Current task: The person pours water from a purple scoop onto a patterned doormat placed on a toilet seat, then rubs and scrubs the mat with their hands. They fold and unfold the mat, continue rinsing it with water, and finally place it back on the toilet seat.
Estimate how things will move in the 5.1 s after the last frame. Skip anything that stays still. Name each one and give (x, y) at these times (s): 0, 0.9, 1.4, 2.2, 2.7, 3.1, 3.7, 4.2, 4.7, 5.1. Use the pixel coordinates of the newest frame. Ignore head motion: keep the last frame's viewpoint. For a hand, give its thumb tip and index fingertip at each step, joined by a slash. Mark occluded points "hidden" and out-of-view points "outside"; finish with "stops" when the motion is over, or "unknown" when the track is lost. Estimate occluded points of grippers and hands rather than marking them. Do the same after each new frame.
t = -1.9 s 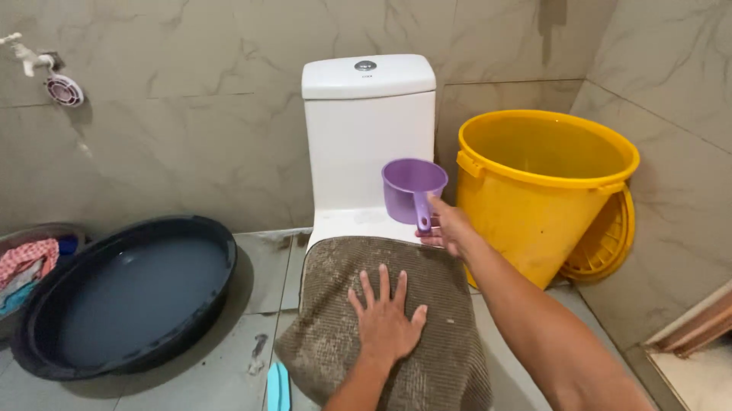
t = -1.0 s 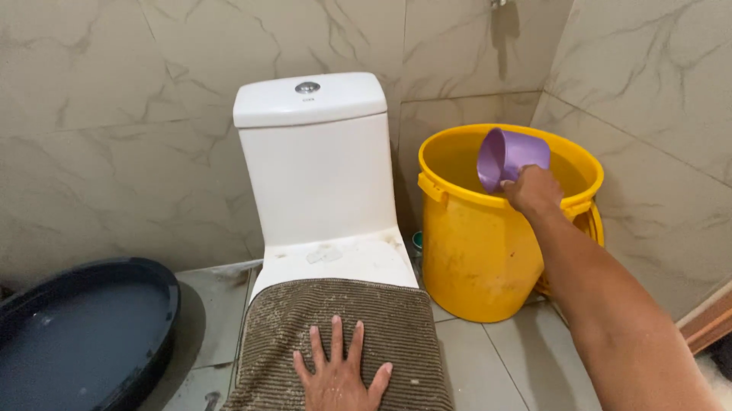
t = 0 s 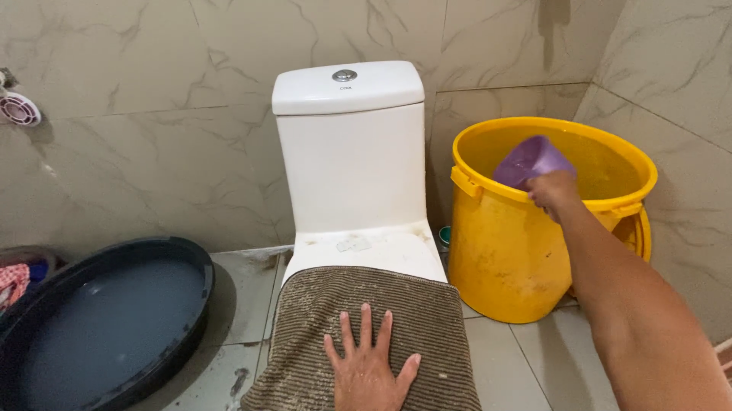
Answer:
purple plastic water scoop: (533, 163) (400, 229) (397, 225) (402, 240) stops
brown patterned doormat: (368, 340) (368, 340) (381, 379) (388, 397) outside (385, 408) (369, 370) (384, 386) (382, 393) (391, 401)
left hand: (418, 352)/(386, 317) (402, 337)/(381, 312) (381, 302)/(366, 267) (340, 333)/(334, 308) (317, 362)/(301, 343) (267, 352)/(241, 352) (230, 327)/(231, 292) outside/(259, 395) outside/(292, 383) (347, 343)/(339, 303)
right hand: (530, 183)/(532, 188) (433, 230)/(433, 240) (418, 233)/(415, 246) (457, 335)/(466, 306) (489, 380)/(480, 349) (500, 342)/(520, 358) (495, 310)/(473, 280) (492, 403)/(489, 378) outside/(473, 398) outside/(483, 398)

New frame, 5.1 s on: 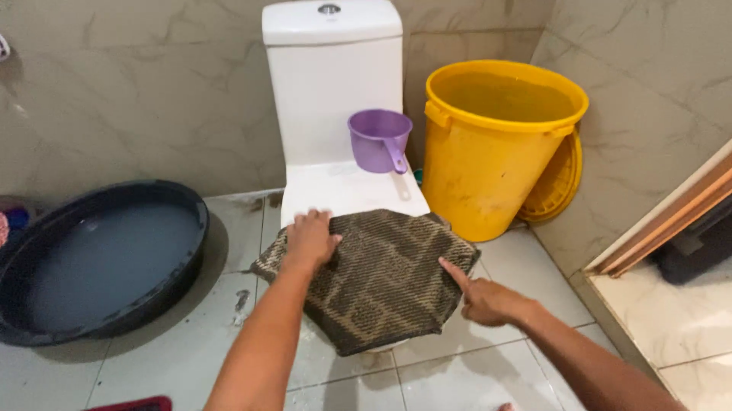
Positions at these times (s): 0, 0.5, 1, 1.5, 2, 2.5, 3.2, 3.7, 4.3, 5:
brown patterned doormat: (375, 276) (388, 287) (378, 282) (373, 282) (372, 277) (373, 288) (376, 277) (370, 277) (370, 268) (374, 271)
left hand: (339, 236)/(329, 206) (341, 242)/(333, 225) (319, 253)/(322, 236) (336, 221)/(335, 232) (325, 221)/(315, 210) (324, 248)/(318, 235) (336, 214)/(316, 195) (350, 237)/(329, 214) (303, 229)/(280, 211) (369, 243)/(340, 219)
right hand: (469, 308)/(443, 256) (413, 216)/(410, 210) (423, 216)/(432, 207) (415, 203)/(423, 191) (414, 200)/(419, 191) (405, 211)/(412, 209) (440, 196)/(444, 192) (380, 231)/(388, 207) (355, 243)/(368, 215) (411, 212)/(414, 205)

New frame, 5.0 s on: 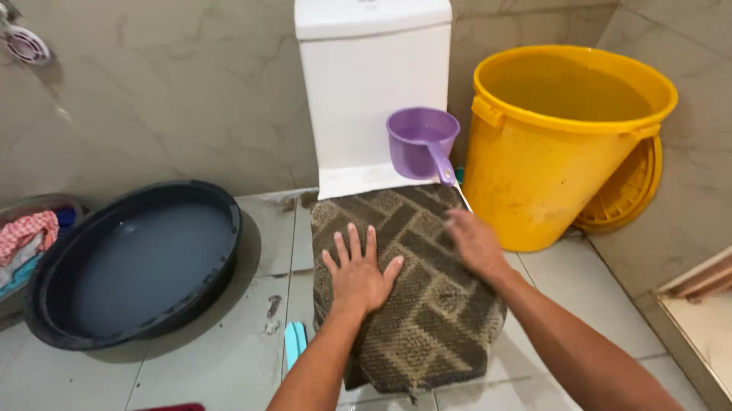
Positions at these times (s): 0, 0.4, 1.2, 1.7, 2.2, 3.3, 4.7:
purple plastic water scoop: (422, 143) (405, 140) (452, 158) (463, 145) (463, 152) (437, 139) (503, 131)
brown patterned doormat: (406, 288) (398, 287) (396, 282) (397, 283) (396, 275) (401, 282) (389, 266)
left hand: (400, 257)/(368, 226) (405, 261)/(377, 229) (426, 222)/(400, 206) (408, 225)/(384, 200) (421, 215)/(388, 194) (402, 221)/(369, 200) (459, 194)/(455, 182)
right hand: (449, 220)/(451, 211) (426, 140)/(419, 158) (468, 214)/(473, 219) (474, 206)/(475, 209) (481, 205)/(485, 214) (450, 196)/(454, 202) (500, 198)/(502, 204)

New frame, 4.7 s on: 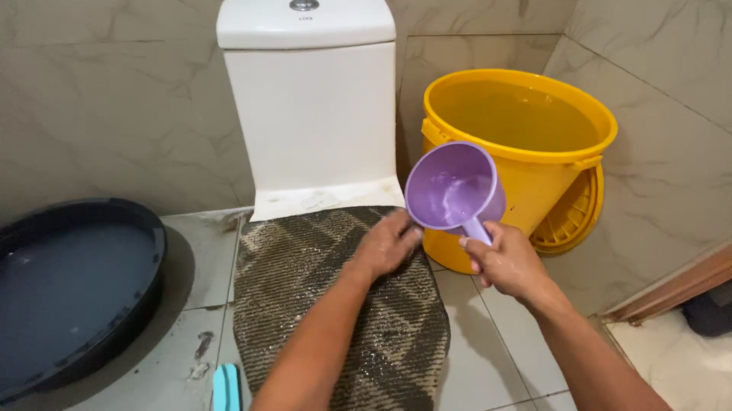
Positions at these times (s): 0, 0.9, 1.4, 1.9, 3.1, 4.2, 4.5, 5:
purple plastic water scoop: (454, 188) (450, 190) (460, 191) (462, 185) (435, 194) (417, 228) (422, 217) (439, 214)
brown patterned doormat: (343, 311) (348, 323) (347, 325) (344, 332) (343, 335) (332, 335) (336, 326) (331, 331)
left hand: (420, 231)/(417, 216) (396, 254)/(379, 230) (393, 247)/(381, 239) (399, 268)/(378, 223) (392, 256)/(379, 248) (392, 264)/(376, 259) (390, 257)/(385, 257) (427, 387)/(395, 293)
right hand: (462, 241)/(464, 246) (458, 241)/(462, 247) (469, 244)/(475, 252) (471, 241)/(477, 251) (447, 256)/(457, 262) (438, 299)/(443, 275) (439, 292)/(442, 279) (449, 280)/(457, 285)

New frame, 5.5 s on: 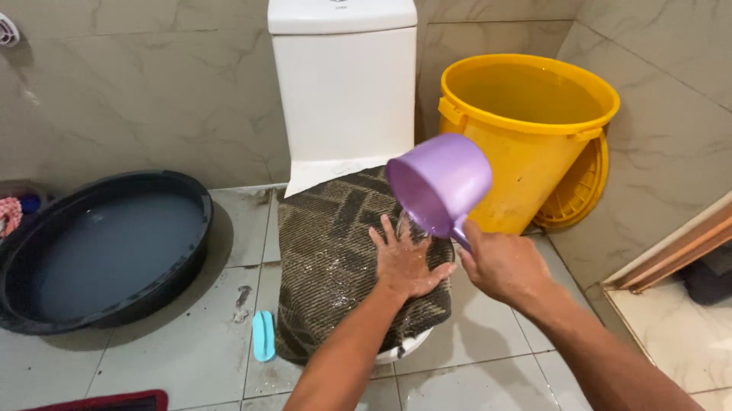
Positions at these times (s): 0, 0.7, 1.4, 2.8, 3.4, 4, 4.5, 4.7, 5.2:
purple plastic water scoop: (439, 184) (339, 201) (285, 207) (375, 196) (434, 118) (552, 72) (519, 92) (520, 90) (467, 102)
brown patterned doormat: (360, 265) (376, 289) (385, 275) (375, 291) (381, 274) (384, 255) (384, 255) (384, 255) (393, 269)
left hand: (454, 268)/(427, 232) (330, 237)/(359, 230) (292, 245)/(312, 251) (363, 227)/(369, 232) (412, 218)/(398, 202) (441, 217)/(420, 195) (440, 213)/(421, 192) (439, 212)/(416, 190) (421, 216)/(399, 188)
right hand: (462, 254)/(474, 237) (368, 247)/(362, 248) (373, 240)/(379, 210) (409, 241)/(412, 217) (441, 180)/(440, 170) (541, 110)/(548, 101) (517, 112)/(523, 119) (544, 90)/(542, 97) (507, 125)/(513, 134)

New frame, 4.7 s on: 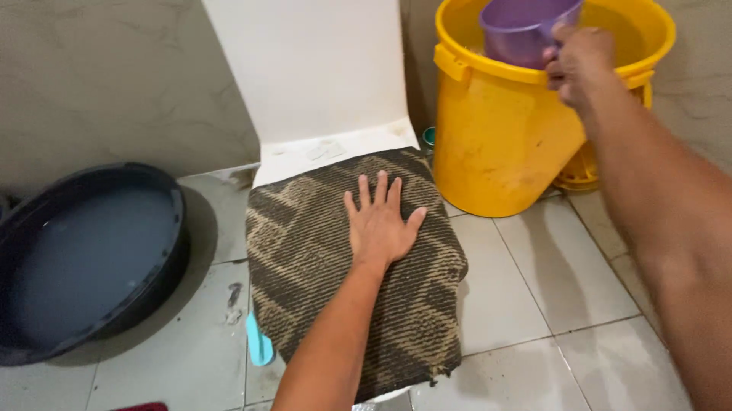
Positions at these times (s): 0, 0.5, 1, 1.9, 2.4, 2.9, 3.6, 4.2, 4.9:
purple plastic water scoop: (526, 31) (446, 58) (387, 142) (381, 144) (396, 144) (394, 142) (384, 150) (387, 153) (371, 167)
brown patterned doormat: (357, 272) (368, 287) (366, 289) (349, 291) (369, 287) (345, 292) (363, 299) (375, 287) (358, 283)
left hand: (423, 208)/(395, 178) (401, 215)/(374, 178) (358, 203)/(329, 172) (394, 203)/(350, 182) (311, 205)/(264, 191) (381, 261)/(338, 222) (357, 228)/(319, 196) (310, 195)/(259, 187) (303, 197)/(260, 187)
right hand: (559, 28)/(556, 38) (505, 88)/(514, 100) (432, 206)/(439, 190) (411, 201)/(410, 200) (411, 214)/(412, 212) (400, 216)/(384, 211) (405, 213)/(412, 221) (414, 223)/(426, 226) (407, 239)/(422, 248)

